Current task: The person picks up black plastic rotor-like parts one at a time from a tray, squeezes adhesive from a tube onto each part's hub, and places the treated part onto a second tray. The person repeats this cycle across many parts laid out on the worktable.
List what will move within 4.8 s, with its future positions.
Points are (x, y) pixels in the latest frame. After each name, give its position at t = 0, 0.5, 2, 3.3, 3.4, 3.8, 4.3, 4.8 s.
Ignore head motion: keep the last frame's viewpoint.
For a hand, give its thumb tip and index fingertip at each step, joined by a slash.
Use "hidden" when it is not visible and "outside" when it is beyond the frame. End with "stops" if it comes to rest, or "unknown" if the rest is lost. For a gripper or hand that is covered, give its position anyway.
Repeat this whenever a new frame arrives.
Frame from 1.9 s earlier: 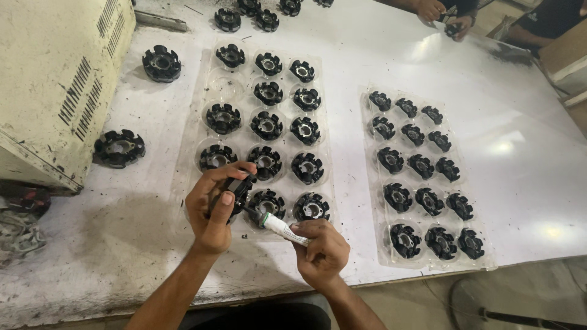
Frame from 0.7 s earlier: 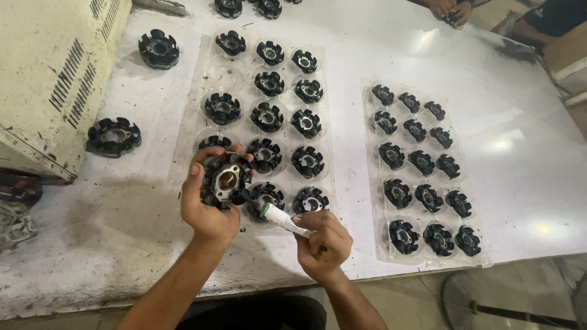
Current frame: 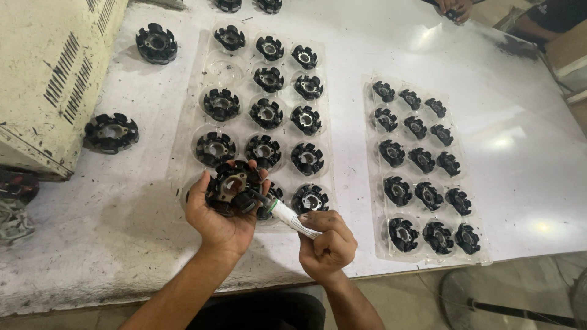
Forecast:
white adhesive tube: (287, 215) (286, 217) (331, 209) (285, 236) stops
black plastic rotor part: (234, 187) (234, 187) (226, 68) stops
black plastic rotor part: (266, 113) (266, 113) (267, 113) (230, 205) (232, 210) (227, 214) (239, 209) (233, 208)
left hand: (204, 172)/(232, 165) (206, 171)/(236, 165) (281, 127)/(262, 116) (213, 196)/(233, 172) (219, 204)/(235, 180) (238, 208)/(248, 189) (233, 201)/(248, 186) (212, 194)/(233, 178)
right hand: (299, 225)/(321, 247) (298, 225)/(320, 247) (333, 222)/(348, 239) (293, 243)/(320, 261) (290, 248)/(320, 266) (296, 248)/(319, 269) (300, 249)/(324, 269) (299, 248)/(324, 269)

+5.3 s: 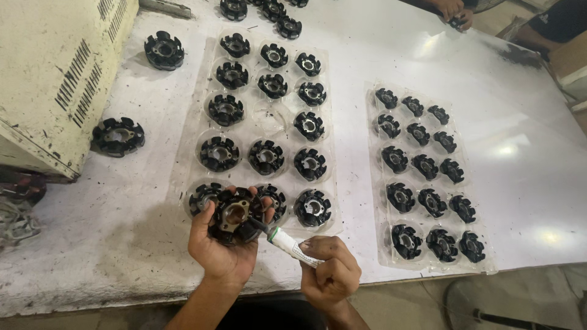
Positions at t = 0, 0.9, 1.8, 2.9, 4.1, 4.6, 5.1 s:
white adhesive tube: (286, 243) (301, 240) (348, 245) (311, 242) (312, 179) stops
black plastic rotor part: (236, 215) (237, 200) (281, 119) stops
black plastic rotor part: (272, 85) (272, 85) (272, 89) (289, 193) (288, 144) (287, 150) (284, 152)
left hand: (207, 203)/(233, 189) (210, 188)/(235, 180) (275, 101)/(264, 96) (256, 190)/(275, 171) (275, 124)/(289, 116) (278, 132)/(291, 123) (273, 132)/(287, 125)
right hand: (298, 251)/(323, 275) (310, 248)/(335, 266) (351, 254)/(372, 276) (315, 254)/(338, 269) (319, 188)/(335, 205) (320, 188)/(338, 207) (323, 195)/(340, 213)

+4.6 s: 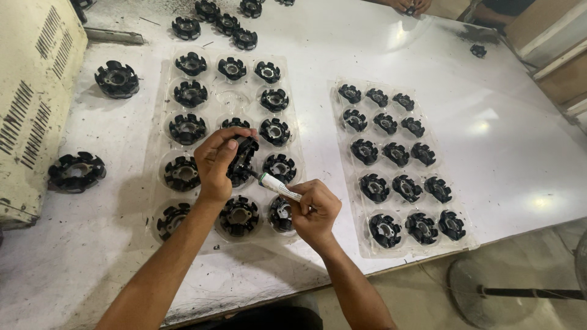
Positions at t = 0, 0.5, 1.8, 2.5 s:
white adhesive tube: (276, 185) (276, 188) (280, 197) (276, 207)
black plastic rotor part: (240, 160) (238, 163) (228, 174) (229, 180)
left hand: (234, 143)/(246, 133) (229, 144)/(243, 136) (201, 162)/(223, 155) (199, 169)/(225, 163)
right hand: (288, 192)/(307, 208) (292, 199)/(309, 213) (288, 205)/(310, 225) (289, 216)/(311, 235)

